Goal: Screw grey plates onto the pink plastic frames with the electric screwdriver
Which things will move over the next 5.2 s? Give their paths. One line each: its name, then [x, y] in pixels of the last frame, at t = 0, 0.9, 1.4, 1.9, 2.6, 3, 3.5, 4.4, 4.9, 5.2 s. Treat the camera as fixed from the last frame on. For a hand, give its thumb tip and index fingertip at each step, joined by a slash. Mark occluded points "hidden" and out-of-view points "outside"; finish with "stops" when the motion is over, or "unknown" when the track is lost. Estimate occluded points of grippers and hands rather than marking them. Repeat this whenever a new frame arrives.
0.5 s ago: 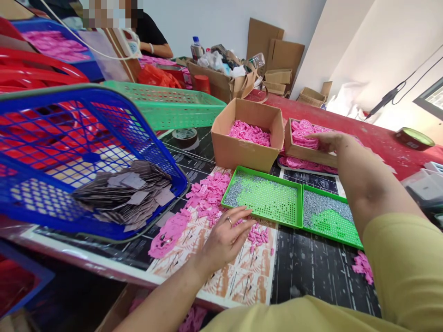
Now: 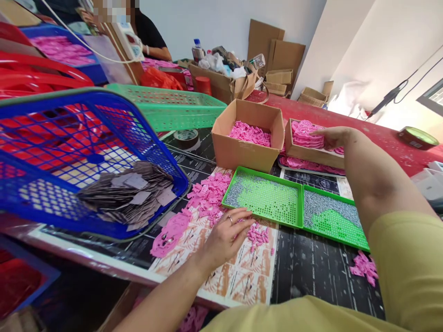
pink plastic frame: hidden [292, 281] [305, 290] [311, 280] [312, 292] [306, 298] [286, 298] [278, 293] [278, 285] [279, 290]
pink plastic frame: hidden [292, 282] [304, 292] [309, 280] [312, 294] [305, 299] [285, 299] [277, 294] [279, 287] [280, 291]
pink plastic frame: hidden [294, 290] [306, 301] [310, 288] [315, 301] [309, 308] [312, 297] [310, 293] stops
pink plastic frame: hidden [297, 290] [312, 301] [318, 289] [346, 295] [342, 295] [330, 294] [331, 288] stops
pink plastic frame: hidden [297, 284] [312, 294] [318, 284] [347, 290] [344, 292] [343, 290] [355, 302] [359, 315] [355, 310]
left hand: [246, 226]/[256, 223] [288, 292]/[282, 246] [306, 302]/[304, 275] [311, 305]/[305, 249] [301, 309]/[312, 275] [301, 285]/[305, 288] [285, 286]/[293, 292] [269, 283]/[286, 283] [287, 320]/[291, 266] [285, 319]/[291, 266]

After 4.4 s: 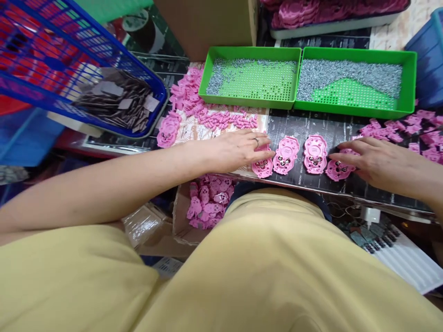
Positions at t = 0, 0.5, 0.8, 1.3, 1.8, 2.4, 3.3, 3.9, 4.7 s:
pink plastic frame: [262, 163] [261, 157] [258, 157] [234, 159] [241, 158] [239, 156] [242, 155] [241, 149] [241, 149]
pink plastic frame: [262, 165] [263, 159] [261, 159] [262, 148] stops
pink plastic frame: [341, 165] [338, 166] [336, 165] [339, 164] [338, 165] [336, 166] [348, 156] stops
left hand: [250, 154]/[270, 156] [269, 177]/[272, 140] [265, 175]/[269, 135] [239, 175]/[247, 142] [246, 175]/[253, 141] [238, 160]/[245, 136] [241, 156]/[250, 147] [310, 168]/[320, 159] [313, 158]/[312, 159]
right hand: [355, 161]/[329, 157] [322, 159]/[317, 158] [318, 158]/[316, 159] [321, 160]/[321, 161] [326, 153]/[324, 153] [320, 158]/[316, 159] [360, 152]/[362, 154] [379, 162]/[378, 156] [325, 167]/[319, 166]

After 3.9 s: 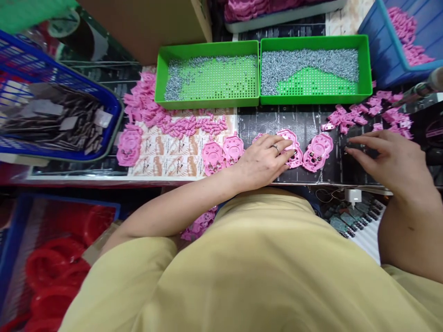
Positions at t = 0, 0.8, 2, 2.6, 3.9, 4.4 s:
left hand: [285, 164]/[294, 153] [287, 153]/[287, 154] [288, 151]/[287, 155] [288, 153]/[285, 161] [286, 162]/[282, 171] [277, 158]/[286, 148]
right hand: [349, 147]/[348, 141] [299, 160]/[294, 160] [296, 158]/[292, 151] [298, 159]/[292, 161] [297, 163]/[287, 163] [295, 160]/[288, 160]

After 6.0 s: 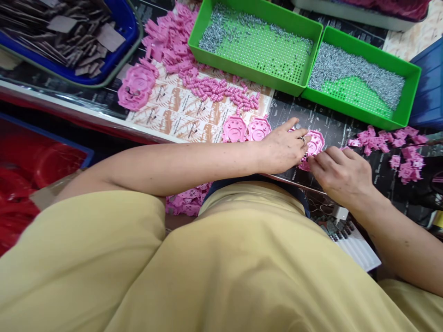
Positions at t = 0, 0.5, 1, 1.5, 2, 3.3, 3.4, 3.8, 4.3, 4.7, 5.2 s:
tiny metal part: hidden hidden hidden [362, 170] [362, 170] [362, 170] [362, 170] [386, 172] [372, 176] [346, 181] [334, 194]
left hand: [300, 152]/[304, 150] [301, 153]/[303, 148] [301, 154]/[303, 149] [303, 157]/[309, 148] [319, 169]/[323, 163] [327, 175]/[331, 161] [327, 175]/[331, 161] [336, 174]/[337, 164] [357, 177]/[356, 174] [344, 183]/[339, 186] [327, 193]/[326, 201]
right hand: [315, 160]/[315, 165] [313, 161]/[314, 163] [317, 168]/[316, 159] [388, 174]/[384, 170] [364, 172]/[364, 168] [367, 171]/[361, 168] [370, 171]/[364, 168] [387, 177]/[386, 165] [378, 178]/[360, 176] [342, 185]/[346, 182] [343, 208]/[331, 202]

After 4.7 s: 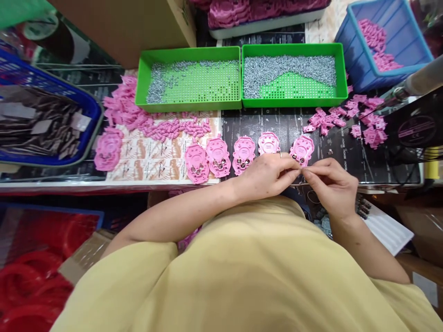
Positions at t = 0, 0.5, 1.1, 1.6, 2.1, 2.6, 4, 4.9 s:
tiny metal part: [302, 169] [295, 185] [294, 160] hidden hidden hidden hidden hidden
left hand: [299, 172]/[301, 175] [290, 186]/[290, 195] [288, 163]/[290, 162] [296, 170]/[298, 153] stops
right hand: [303, 174]/[301, 170] [309, 195]/[295, 193] [315, 176]/[309, 175] [307, 165]/[303, 163] [306, 163]/[302, 163] [308, 163]/[307, 166] [308, 165]/[308, 163] [338, 153]/[334, 151]

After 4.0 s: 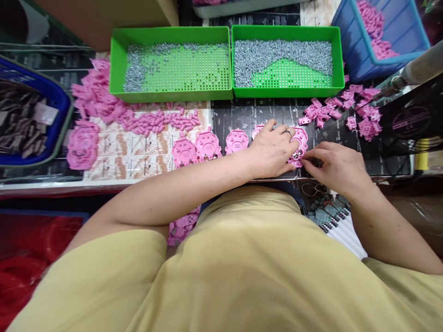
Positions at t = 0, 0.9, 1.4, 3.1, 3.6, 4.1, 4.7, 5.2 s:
pink plastic frame: [297, 147] [298, 147] [296, 148] [287, 145] stops
pink plastic frame: [83, 145] [83, 145] [83, 145] [61, 145] [66, 150] [63, 171] [165, 155] [168, 160]
left hand: [295, 164]/[292, 147] [295, 165]/[291, 148] [294, 165]/[290, 147] [81, 160]/[76, 145] [91, 166]/[58, 142] [87, 179]/[50, 160] [170, 175]/[154, 143] [181, 172]/[167, 153]
right hand: [303, 159]/[303, 157] [333, 146]/[329, 145] [328, 147]/[323, 145] unknown

